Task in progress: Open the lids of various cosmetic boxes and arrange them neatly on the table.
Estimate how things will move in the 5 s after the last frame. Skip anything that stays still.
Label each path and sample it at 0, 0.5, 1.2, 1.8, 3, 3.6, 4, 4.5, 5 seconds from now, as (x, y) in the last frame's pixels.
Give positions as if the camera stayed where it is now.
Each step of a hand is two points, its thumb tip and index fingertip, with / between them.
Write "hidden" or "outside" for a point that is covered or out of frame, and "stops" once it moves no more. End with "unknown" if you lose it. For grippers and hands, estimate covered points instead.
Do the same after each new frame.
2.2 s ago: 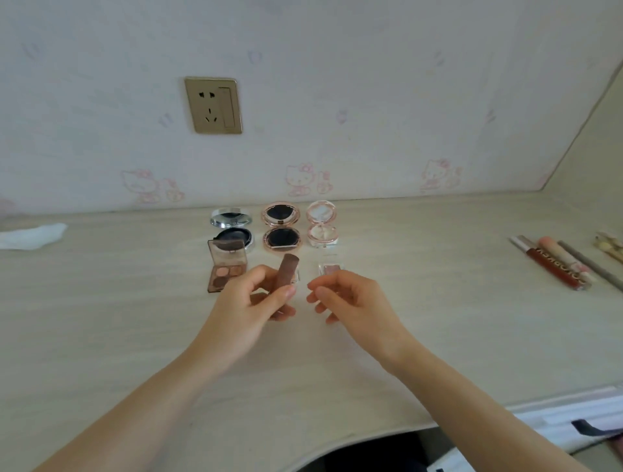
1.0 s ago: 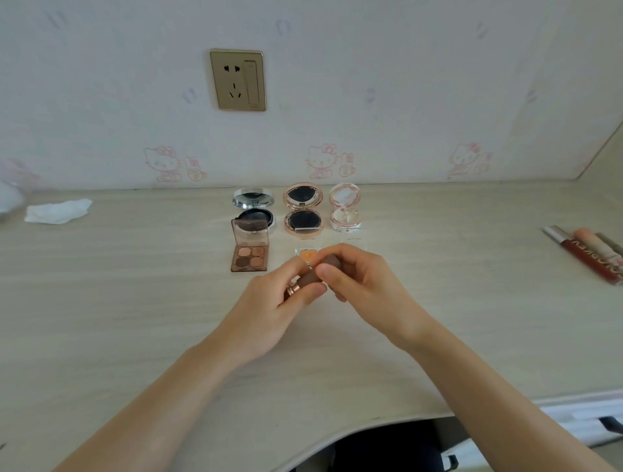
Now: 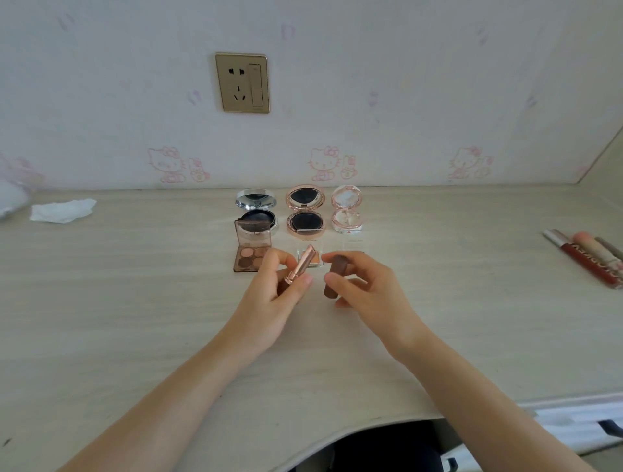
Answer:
brown and rose-gold lipstick: (295, 272) (262, 263) (190, 200) (195, 209) stops
brown lipstick cap: (336, 276) (295, 283) (213, 204) (211, 214) stops
left hand: (308, 275)/(300, 272) (268, 263)/(272, 256) (194, 203)/(194, 203) (199, 216)/(200, 209) (178, 213)/(178, 203) (354, 259)/(356, 243) (490, 273)/(493, 260) outside outside
right hand: (327, 277)/(321, 261) (289, 288)/(291, 268) (214, 206)/(208, 195) (213, 213)/(207, 198) (232, 196)/(234, 186) (407, 273)/(403, 250) (548, 301)/(544, 275) outside outside

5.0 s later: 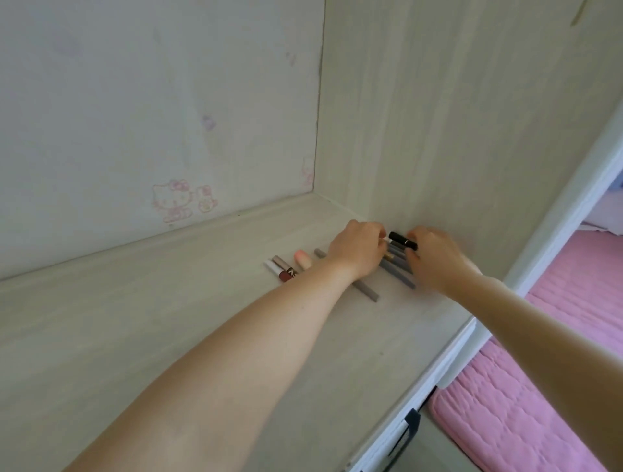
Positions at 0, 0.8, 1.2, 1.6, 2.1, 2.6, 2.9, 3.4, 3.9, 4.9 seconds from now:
small black lipstick: (411, 244) (409, 247) (410, 215) (362, 213) (162, 305) outside hidden hidden hidden hidden
black lipstick cap: (398, 238) (401, 241) (396, 213) (338, 209) (138, 274) outside outside outside hidden outside
left hand: (382, 239)/(383, 233) (389, 238)/(391, 229) (388, 209)/(383, 203) (342, 217)/(340, 207) (152, 290)/(165, 287) outside outside outside unknown
right hand: (411, 249)/(412, 244) (416, 250)/(416, 248) (408, 217)/(403, 208) (358, 216)/(363, 203) (176, 300)/(178, 299) outside outside outside unknown

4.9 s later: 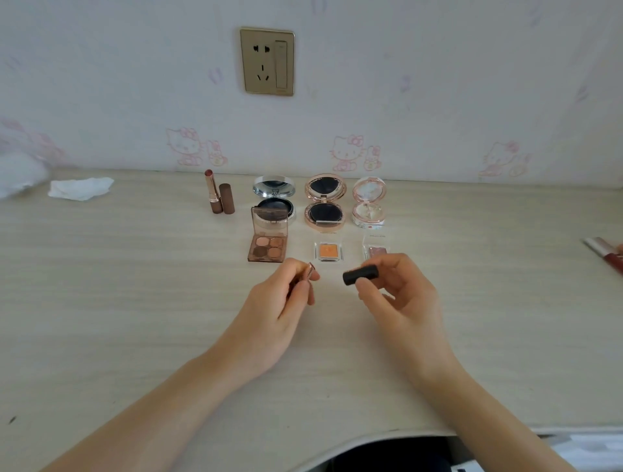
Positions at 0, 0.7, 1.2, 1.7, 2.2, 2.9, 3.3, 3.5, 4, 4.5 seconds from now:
small black lipstick: (303, 277) (233, 230) (201, 226) (203, 222) (207, 215) stops
black lipstick cap: (360, 274) (283, 245) (221, 233) (221, 225) (222, 217) stops
left hand: (307, 278)/(319, 285) (231, 230)/(249, 231) (205, 224)/(203, 220) (206, 224)/(202, 220) (208, 218)/(208, 212) (207, 226)/(201, 215) (196, 233)/(189, 215) (220, 244)/(222, 229) (413, 293)/(421, 281) (555, 285)/(566, 280)
right hand: (358, 282)/(362, 271) (283, 249)/(279, 240) (219, 226)/(222, 224) (226, 234)/(226, 220) (231, 229)/(228, 213) (233, 230)/(231, 211) (239, 235)/(240, 214) (279, 247)/(277, 234) (462, 300)/(455, 276) (621, 306)/(613, 285)

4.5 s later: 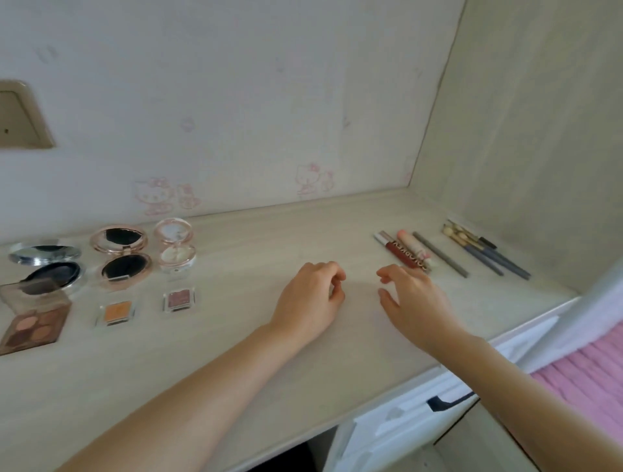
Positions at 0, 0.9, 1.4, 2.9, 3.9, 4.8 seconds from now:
pink lip gloss with white bunny cap: (414, 245) (416, 244) (388, 224) (135, 330) (119, 326) (113, 329)
left hand: (336, 284)/(344, 278) (404, 225)/(402, 218) (374, 214)/(370, 210) (125, 355)/(112, 342) (88, 337)/(104, 353) (111, 351)/(88, 349)
right hand: (382, 288)/(379, 271) (430, 246)/(434, 257) (405, 220)/(401, 223) (136, 322)/(155, 304) (130, 326)/(155, 285) (125, 328)/(145, 298)

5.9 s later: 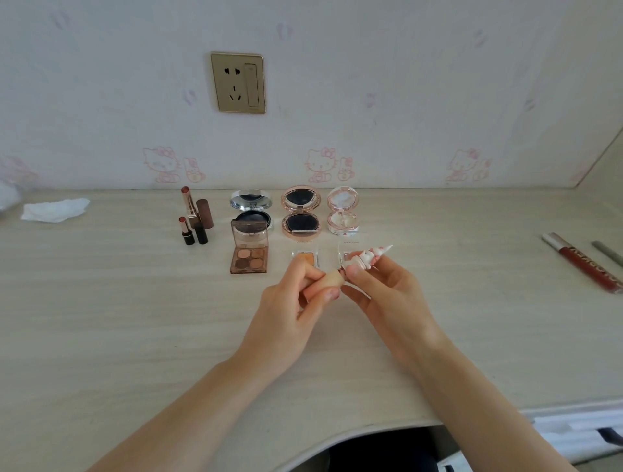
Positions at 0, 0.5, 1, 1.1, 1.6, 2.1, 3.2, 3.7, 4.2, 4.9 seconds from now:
pink lip gloss with white bunny cap: (344, 273) (342, 269) (350, 273) (350, 273) (355, 280) (370, 281) (383, 239) (382, 240) (386, 239) (388, 241)
left hand: (337, 288)/(326, 285) (333, 283)/(326, 285) (338, 294)/(328, 290) (339, 296)/(328, 291) (349, 314)/(340, 290) (371, 330)/(370, 291) (384, 269)/(390, 266) (385, 271)/(391, 264) (414, 287)/(420, 277) (543, 259)/(548, 249)
right hand: (349, 270)/(344, 260) (356, 263)/(353, 247) (369, 258)/(370, 244) (368, 256)/(369, 246) (370, 257)/(365, 244) (376, 253)/(373, 246) (375, 224)/(380, 223) (373, 221)/(379, 225) (455, 236)/(449, 239) (608, 272)/(605, 267)

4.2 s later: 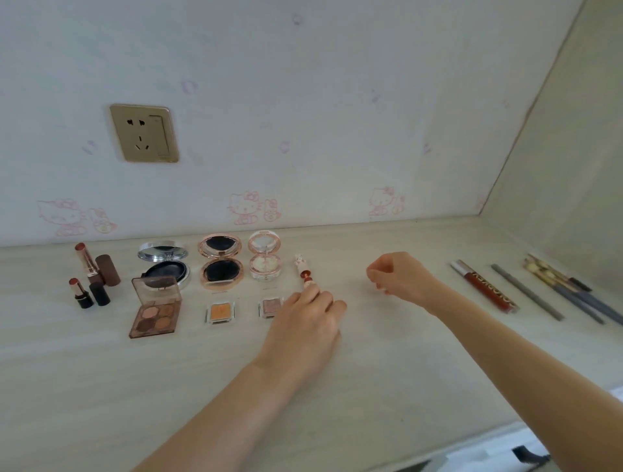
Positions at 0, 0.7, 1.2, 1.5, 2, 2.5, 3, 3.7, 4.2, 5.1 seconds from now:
red lip gloss with silver cap: (482, 287) (482, 287) (485, 289) (478, 291) (451, 281) (380, 283) (237, 306) (202, 352) stops
left hand: (330, 331)/(336, 320) (449, 288)/(454, 278) (472, 284)/(477, 268) (465, 288)/(471, 271) (443, 279)/(441, 292) (379, 268)/(386, 275) (243, 306)/(244, 306) (202, 367)/(198, 355) stops
right hand: (371, 273)/(368, 275) (503, 295)/(501, 290) (494, 295)/(497, 292) (494, 296)/(497, 294) (459, 291)/(466, 294) (380, 304)/(381, 308) (285, 325)/(274, 337) (224, 343)/(220, 342) (229, 337)/(227, 348) (221, 349)/(218, 344)

